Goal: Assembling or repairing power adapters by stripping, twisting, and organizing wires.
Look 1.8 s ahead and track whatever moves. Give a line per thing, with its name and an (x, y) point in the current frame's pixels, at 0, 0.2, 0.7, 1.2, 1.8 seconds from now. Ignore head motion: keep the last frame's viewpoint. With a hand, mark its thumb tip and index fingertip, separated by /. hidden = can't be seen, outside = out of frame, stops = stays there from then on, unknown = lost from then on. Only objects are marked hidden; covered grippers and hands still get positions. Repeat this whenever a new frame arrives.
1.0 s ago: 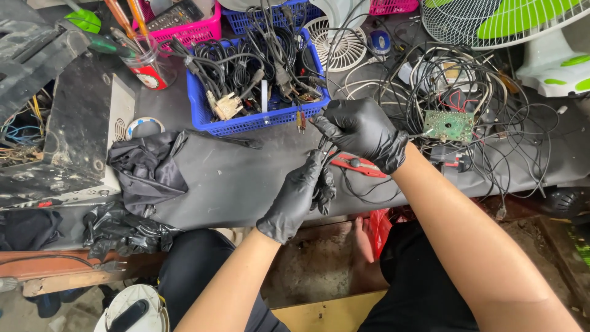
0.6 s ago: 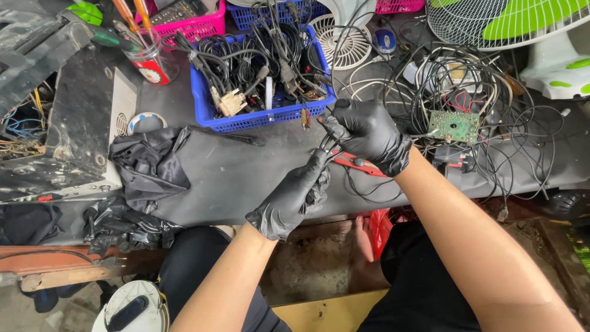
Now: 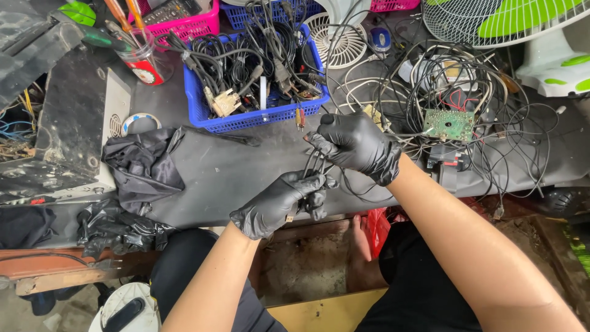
left hand: (327, 179)/(331, 184) (322, 167)/(328, 179) (320, 168)/(319, 177) (320, 178)/(324, 174) (317, 169)/(316, 170)
right hand: (315, 133)/(330, 146) (312, 132)/(325, 141) (314, 136)/(319, 135) (313, 154)/(326, 151) (304, 136)/(324, 144)

